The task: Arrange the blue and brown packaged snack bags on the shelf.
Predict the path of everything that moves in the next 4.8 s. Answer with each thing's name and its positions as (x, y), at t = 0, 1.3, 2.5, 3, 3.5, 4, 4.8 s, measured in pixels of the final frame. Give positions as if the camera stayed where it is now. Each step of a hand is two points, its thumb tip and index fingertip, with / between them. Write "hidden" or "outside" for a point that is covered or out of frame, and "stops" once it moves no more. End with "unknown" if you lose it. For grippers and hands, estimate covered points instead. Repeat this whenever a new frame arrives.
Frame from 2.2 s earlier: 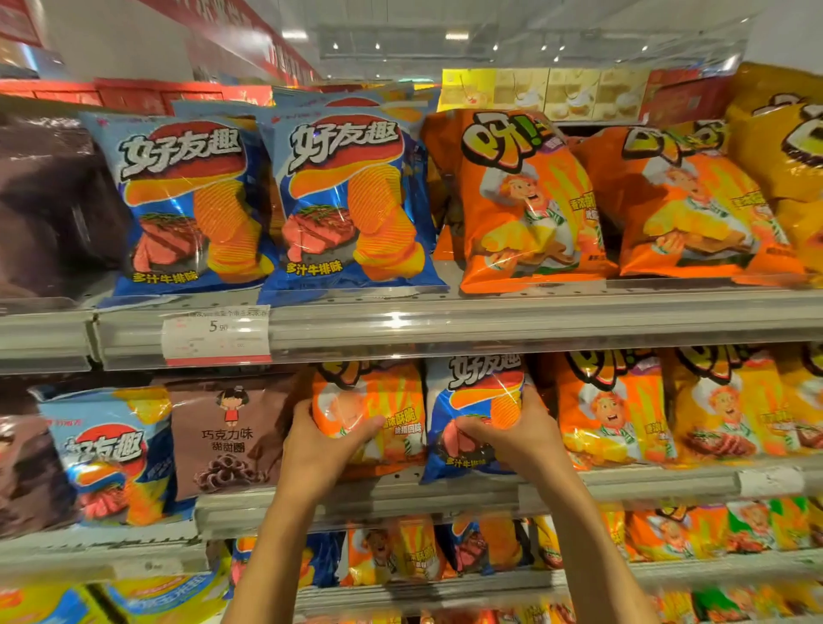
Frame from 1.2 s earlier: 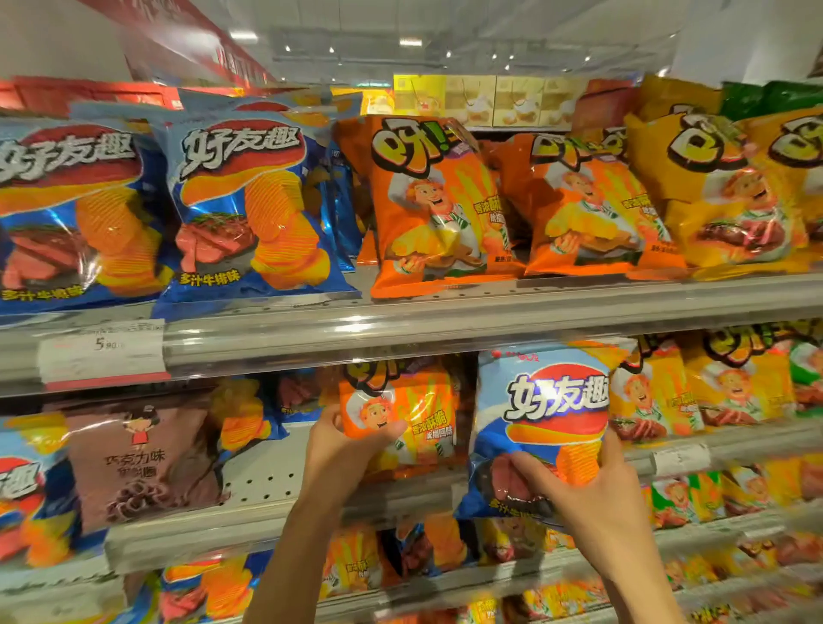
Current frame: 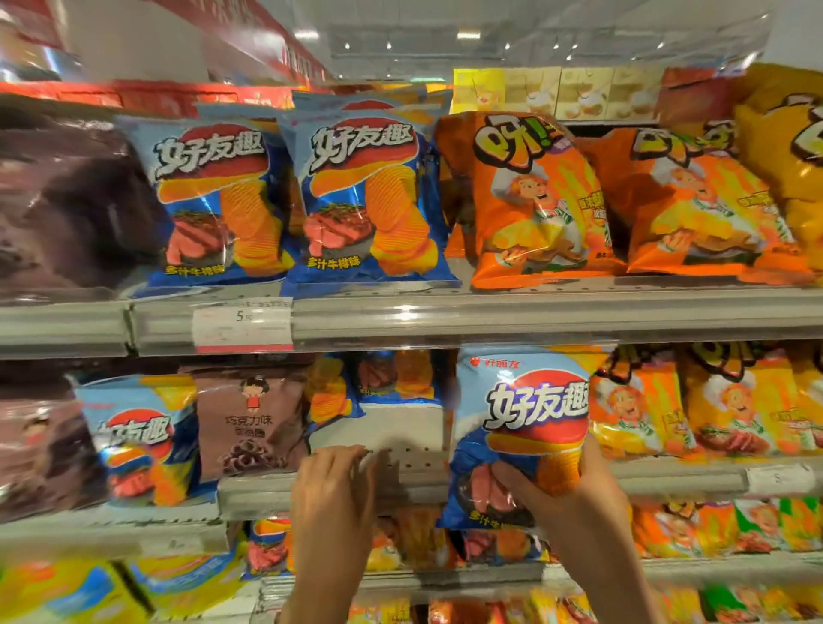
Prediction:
blue chip bag: (525, 435) (381, 405) (360, 409) stops
blue chip bag: (141, 437) (141, 437) (141, 437) (156, 435) (156, 433) (100, 435) (250, 403)
brown chocolate snack bag: (253, 422) (253, 422) (253, 422) (251, 418) (253, 417) (270, 415) (426, 444)
left hand: (369, 464)/(367, 456) (337, 499)/(326, 480) (114, 475)/(94, 461) (148, 484)/(135, 447) (153, 479)/(148, 451) (100, 450)/(113, 427) (254, 406)/(250, 405)
right hand: (492, 474)/(532, 429) (351, 419)/(408, 393) (285, 440)/(325, 413) (202, 454)/(286, 395) (206, 444)/(287, 398) (223, 432)/(293, 394) (368, 457)/(449, 437)

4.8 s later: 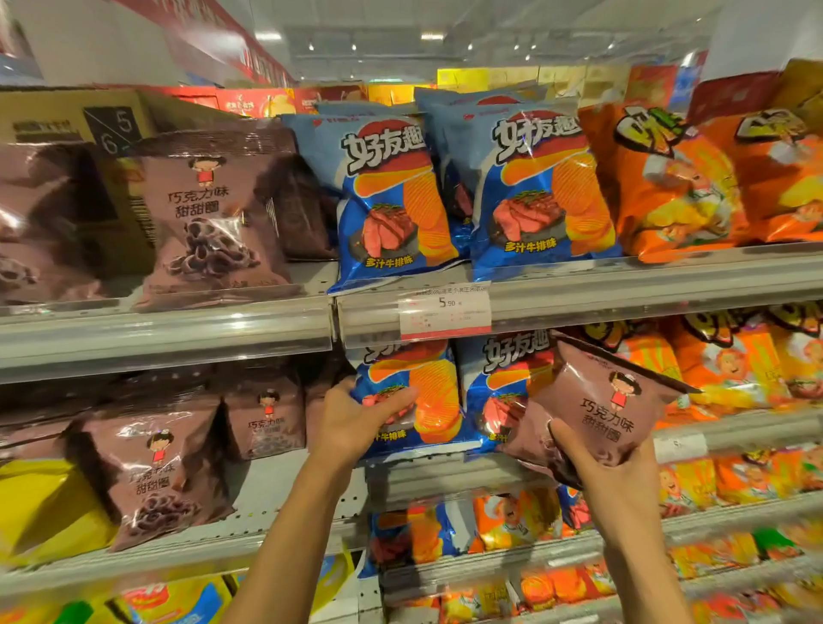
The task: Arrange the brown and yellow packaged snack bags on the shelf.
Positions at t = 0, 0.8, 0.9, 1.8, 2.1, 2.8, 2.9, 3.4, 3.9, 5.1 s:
blue chip bag: (409, 392) (407, 400) (412, 403) (427, 404) stops
brown chocolate snack bag: (598, 412) (604, 428) (601, 432) (456, 464) (309, 470) (275, 464) (280, 461) stops
yellow snack bag: (45, 512) (45, 512) (45, 512) (45, 512) (45, 512) (45, 512) (45, 512) (45, 512) (45, 512) outside
left hand: (412, 395)/(399, 396) (414, 411)/(399, 424) (419, 411)/(401, 417) (343, 464)/(334, 445) (203, 543)/(206, 545) (214, 563)/(203, 551) (213, 549)/(205, 541) (145, 576)/(159, 558) outside outside
right hand: (555, 428)/(601, 406) (571, 448)/(602, 419) (568, 451)/(599, 420) (411, 495)/(464, 449) (259, 508)/(338, 453) (250, 489)/(290, 480) (250, 486)/(302, 475) (251, 499)/(294, 475) (36, 557)/(80, 525) outside/(31, 483)

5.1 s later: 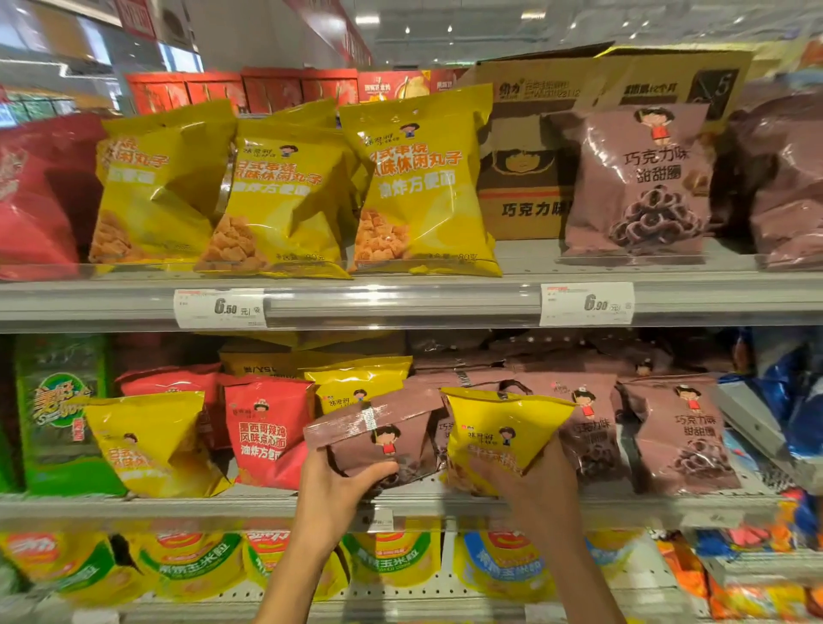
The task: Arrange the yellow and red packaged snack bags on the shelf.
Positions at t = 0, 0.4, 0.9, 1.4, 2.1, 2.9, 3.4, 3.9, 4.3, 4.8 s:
brown chocolate snack bag: (379, 441) (456, 446) (496, 443) stops
yellow snack bag: (502, 440) (631, 459) (635, 490) (605, 503) (380, 465) (376, 436) (384, 443) stops
left hand: (397, 467)/(379, 436) (469, 469)/(434, 433) (494, 449)/(468, 421) (481, 465)/(447, 466) (260, 507)/(258, 493) (270, 504)/(254, 510) (255, 502)/(254, 497) (133, 481)/(96, 452) (167, 480)/(143, 431) (145, 475)/(140, 445)
right hand: (471, 462)/(509, 422) (575, 471)/(627, 441) (598, 510)/(637, 480) (567, 533)/(599, 489) (333, 484)/(394, 440) (340, 454)/(389, 440) (376, 489)/(400, 488) (241, 464)/(295, 430) (234, 457)/(302, 417) (206, 457)/(287, 414)

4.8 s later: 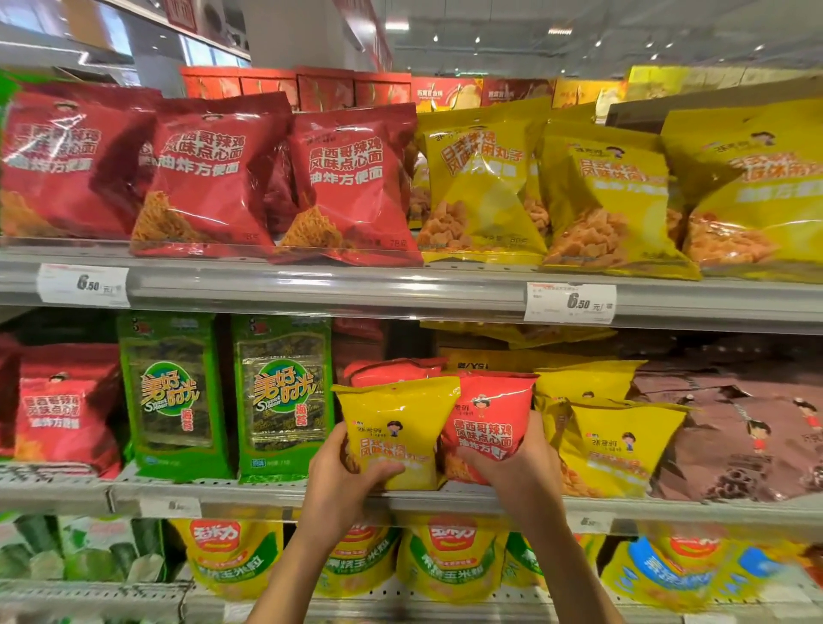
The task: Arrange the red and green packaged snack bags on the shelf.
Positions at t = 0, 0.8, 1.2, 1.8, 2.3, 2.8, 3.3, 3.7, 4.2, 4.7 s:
yellow snack bag: (396, 432) (465, 418) (481, 420) (488, 419) stops
red noodle snack bag: (489, 425) (595, 497) (588, 526) (513, 487) (389, 434) (380, 434) (377, 436) (389, 439) stops
left hand: (404, 466)/(377, 436) (474, 448)/(452, 430) (489, 445)/(473, 427) (396, 468)/(393, 460) (282, 500)/(281, 499) (284, 491)/(282, 493) (272, 494)/(278, 493) (181, 495)/(182, 486) (157, 487)/(161, 489) (164, 486)/(166, 484)
right hand: (452, 451)/(509, 412) (548, 514)/(597, 476) (545, 551)/(606, 520) (473, 515)/(522, 464) (354, 462)/(392, 419) (347, 460)/(395, 418) (360, 472)/(401, 438) (295, 475)/(315, 462) (248, 425)/(332, 395) (261, 431)/(290, 421)

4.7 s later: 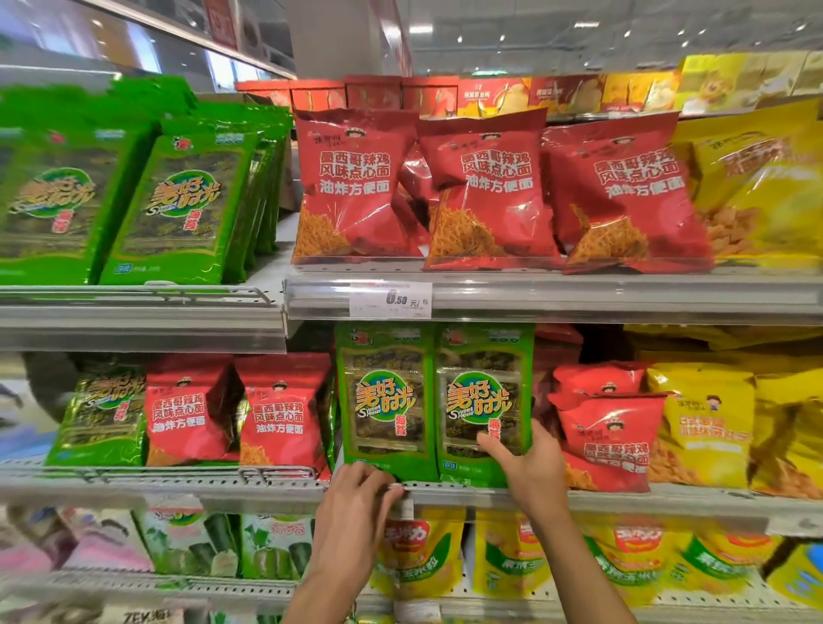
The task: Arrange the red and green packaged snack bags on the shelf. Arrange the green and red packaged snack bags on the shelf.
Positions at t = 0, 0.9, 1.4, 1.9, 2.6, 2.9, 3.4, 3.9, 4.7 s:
green seaweed pack: (485, 405) (468, 449) (361, 467) (377, 476) (290, 418) (285, 401) (280, 403) stops
red noodle snack bag: (283, 414) (283, 414) (290, 413) (282, 400) (165, 496) (124, 512) (134, 512) (248, 477) (493, 408)
left hand: (401, 488)/(395, 487) (290, 451)/(265, 434) (293, 447)/(268, 414) (291, 414)/(282, 398) (168, 532)/(169, 512) (122, 548)/(127, 525) (127, 550)/(135, 522) (244, 522)/(241, 484) (511, 441)/(476, 415)
right hand: (478, 435)/(497, 425) (463, 499)/(473, 479) (357, 510)/(377, 488) (374, 515)/(392, 495) (284, 432)/(330, 413) (277, 398)/(328, 387) (276, 412)/(313, 429) (360, 460)/(354, 467) (558, 475)/(538, 509)

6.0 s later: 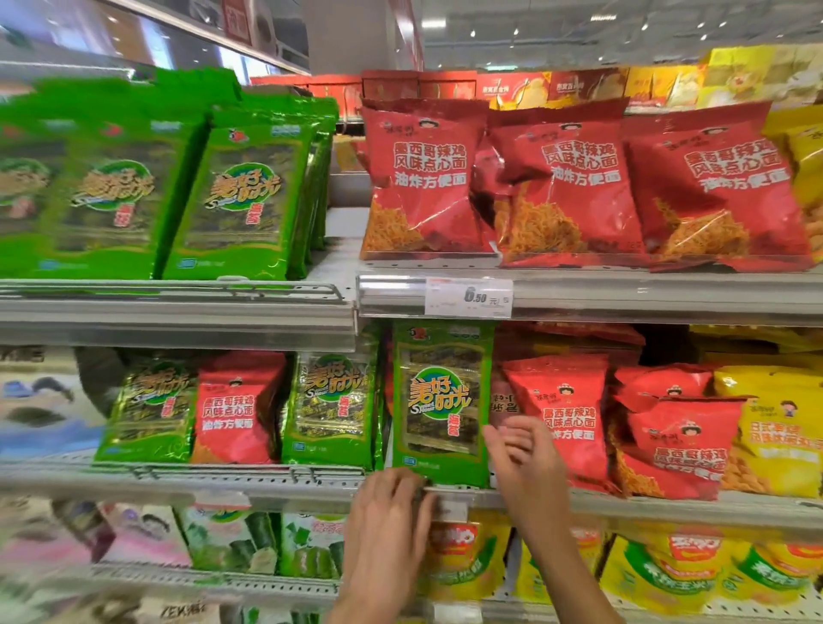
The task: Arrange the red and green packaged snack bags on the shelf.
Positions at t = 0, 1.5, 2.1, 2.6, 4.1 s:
green seaweed pack: (441, 403) (368, 471) (294, 466) (220, 406) (194, 404)
red noodle snack bag: (238, 408) (239, 405) (211, 404) (73, 459) (266, 443)
left hand: (437, 511)/(431, 492) (251, 433)/(240, 402) (224, 417)/(220, 404) (93, 479)/(89, 462) (282, 472)/(278, 441)
right hand: (478, 427)/(496, 428) (376, 477)/(390, 492) (318, 469)/(327, 476) (239, 383)/(307, 372) (392, 476)/(378, 498)

